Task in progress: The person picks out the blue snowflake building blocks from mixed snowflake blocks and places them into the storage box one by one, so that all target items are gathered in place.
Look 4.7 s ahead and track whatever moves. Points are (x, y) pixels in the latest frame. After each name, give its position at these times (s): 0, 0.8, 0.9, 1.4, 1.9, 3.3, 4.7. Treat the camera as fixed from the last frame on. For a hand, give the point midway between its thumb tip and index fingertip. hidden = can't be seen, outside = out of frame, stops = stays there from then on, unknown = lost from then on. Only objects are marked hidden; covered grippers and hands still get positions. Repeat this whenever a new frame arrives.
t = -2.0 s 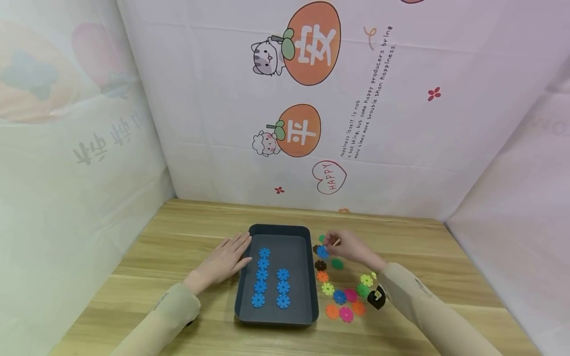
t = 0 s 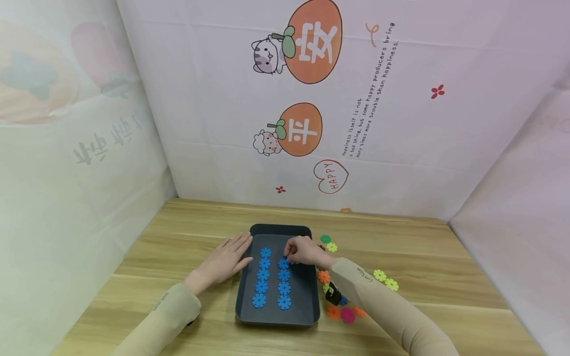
blue snowflake block: (343, 300) (343, 300) (343, 300) (343, 300) (341, 298) (303, 254) hidden
right hand: (293, 259) (327, 258) (332, 264) (346, 292) (347, 299) (312, 249) unknown

